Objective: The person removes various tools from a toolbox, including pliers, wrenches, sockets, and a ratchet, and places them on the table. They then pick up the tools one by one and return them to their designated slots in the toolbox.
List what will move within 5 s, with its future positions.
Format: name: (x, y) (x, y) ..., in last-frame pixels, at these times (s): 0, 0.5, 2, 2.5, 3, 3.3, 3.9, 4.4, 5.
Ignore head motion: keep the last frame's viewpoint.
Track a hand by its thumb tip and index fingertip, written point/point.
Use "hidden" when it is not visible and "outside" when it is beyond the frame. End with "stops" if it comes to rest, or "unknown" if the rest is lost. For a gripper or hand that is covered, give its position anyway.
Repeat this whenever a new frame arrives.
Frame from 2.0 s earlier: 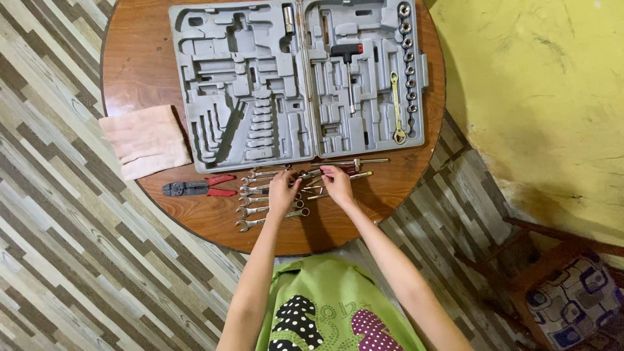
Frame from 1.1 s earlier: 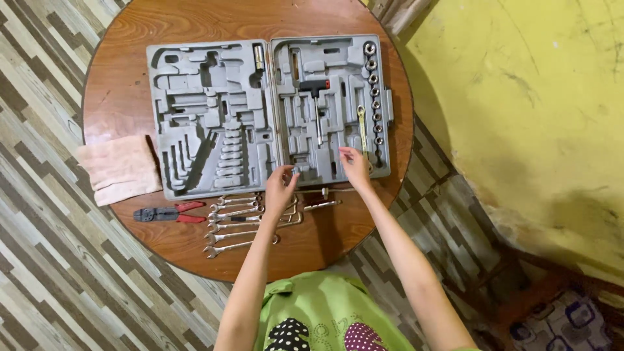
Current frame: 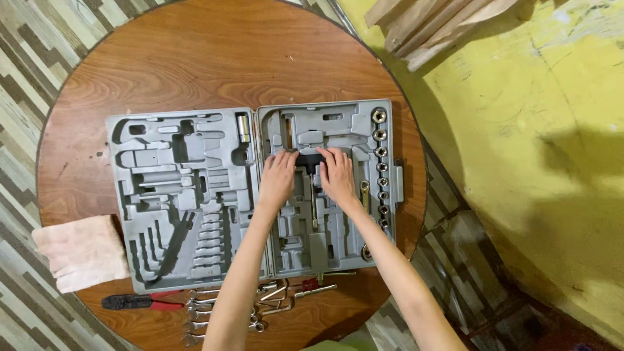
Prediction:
black and red T-handle driver: (312, 181) (313, 184) (315, 194) (324, 212) (308, 266) (303, 289) (311, 305) (315, 300) (310, 303)
left hand: (294, 170)/(297, 154) (298, 171)/(296, 158) (316, 223)/(310, 209) (297, 248)/(296, 241) (271, 298)/(274, 292) (267, 320)/(270, 311) (276, 334)/(278, 329) (281, 328)/(279, 324) (282, 328)/(278, 323)
right hand: (322, 163)/(317, 150) (322, 166)/(317, 152) (325, 195)/(328, 181) (342, 223)/(351, 208) (324, 280)/(329, 258) (322, 299)/(327, 284) (326, 310)/(334, 301) (329, 305)/(336, 297) (328, 313)/(336, 304)

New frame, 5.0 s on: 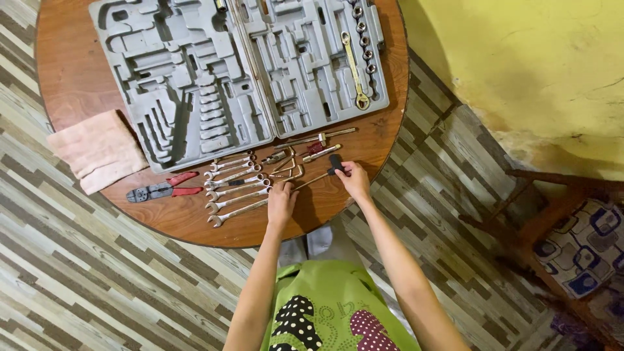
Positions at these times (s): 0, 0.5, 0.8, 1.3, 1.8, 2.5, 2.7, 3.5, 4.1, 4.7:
left hand: (297, 193)/(292, 189) (299, 169)/(293, 164) (299, 153)/(293, 145) (322, 127)/(316, 120) (336, 92)/(330, 88) (336, 75)/(333, 69) (342, 70)/(339, 63) (348, 75)/(345, 71) stops
right hand: (337, 172)/(343, 166) (342, 159)/(344, 154) (353, 144)/(354, 139) (377, 106)/(375, 100) (374, 100)/(369, 92) (367, 59)/(364, 52) (359, 34)/(353, 27) (341, 30)/(342, 31) (339, 34)/(341, 38) (341, 38)/(341, 41)

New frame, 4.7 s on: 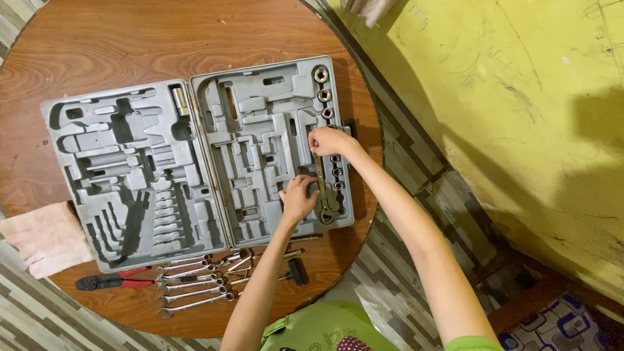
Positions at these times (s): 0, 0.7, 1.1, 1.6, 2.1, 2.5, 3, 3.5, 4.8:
large shiny ring wrench: (321, 179) (322, 181) (322, 179) (324, 181) (330, 181) (325, 184) (304, 221) (253, 271) (226, 297)
left hand: (319, 192)/(317, 183) (319, 193)/(318, 182) (321, 191)/(321, 185) (326, 197)/(322, 189) (332, 201)/(328, 196) (324, 211)/(316, 202) (280, 242)/(278, 231) (222, 287)/(220, 275) (198, 300)/(194, 287)
right hand: (313, 150)/(314, 150) (310, 153)/(313, 152) (306, 154)/(310, 152) (315, 156)/(314, 154) (323, 150)/(319, 147) (332, 152)/(326, 146) (331, 198)/(327, 190) (294, 255)/(292, 246) (265, 292)/(263, 280)

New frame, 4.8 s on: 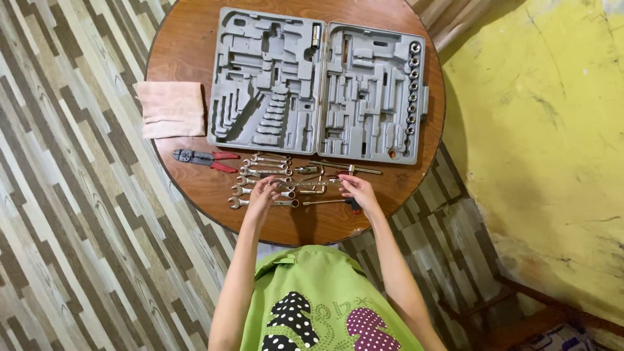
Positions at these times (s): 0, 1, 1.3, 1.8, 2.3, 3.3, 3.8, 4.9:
large shiny ring wrench: (304, 183) (274, 178) (256, 177) (251, 176) (250, 176) (248, 168) stops
left hand: (276, 185)/(272, 178) (244, 180)/(241, 175) (227, 174)/(224, 169) (223, 176)/(220, 168) (225, 177)/(221, 168) (218, 167)/(217, 160) (248, 160)/(250, 154) (356, 187)/(358, 181)
right hand: (343, 181)/(340, 175) (308, 177)/(307, 172) (289, 177)/(288, 171) (281, 177)/(281, 168) (277, 178)/(278, 169) (286, 172)/(286, 165) (313, 168)/(312, 160) (407, 190)/(406, 181)

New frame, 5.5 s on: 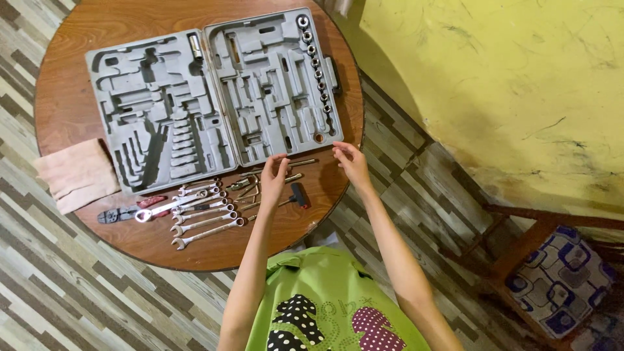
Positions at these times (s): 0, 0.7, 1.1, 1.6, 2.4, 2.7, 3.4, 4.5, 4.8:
small chrome socket: (327, 109) (327, 109) (327, 109) (326, 110) (328, 108) (326, 115) (310, 171) (305, 167) (306, 167)
left hand: (285, 160)/(287, 155) (305, 130)/(303, 126) (320, 113)/(318, 108) (324, 119)/(326, 116) (326, 113)/(326, 109) (325, 121)/(324, 114) (308, 179)/(308, 171) (303, 178)/(304, 167) (300, 177)/(304, 168)
right hand: (337, 150)/(335, 142) (342, 117)/(340, 110) (333, 107)/(331, 102) (335, 112)/(332, 110) (335, 111)/(332, 108) (332, 116)/(329, 114) (313, 172)/(313, 171) (308, 171)/(308, 170) (308, 170)/(308, 169)

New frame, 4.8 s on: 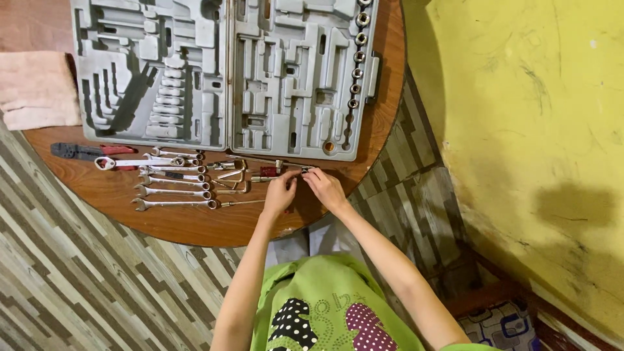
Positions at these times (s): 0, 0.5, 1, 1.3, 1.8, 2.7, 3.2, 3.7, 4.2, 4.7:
small chrome socket: (353, 103) (353, 103) (353, 103) (353, 103) (353, 103) (354, 104) (357, 104) (332, 143) (310, 182) (297, 190)
left hand: (295, 181)/(302, 172) (293, 182)/(300, 172) (291, 177)/(294, 168) (307, 149)/(309, 141) (344, 109)/(349, 104) (349, 108)/(350, 101) (351, 110)/(355, 102) (324, 147)/(327, 141) (304, 189)/(307, 180) (293, 196)/(294, 188)
right hand: (305, 178)/(306, 176) (302, 178)/(303, 176) (313, 179)/(312, 174) (346, 144)/(348, 137) (361, 113)/(359, 105) (356, 108)/(358, 100) (357, 110)/(360, 100) (334, 149)/(335, 139) (313, 189)/(313, 181) (300, 196)/(299, 188)

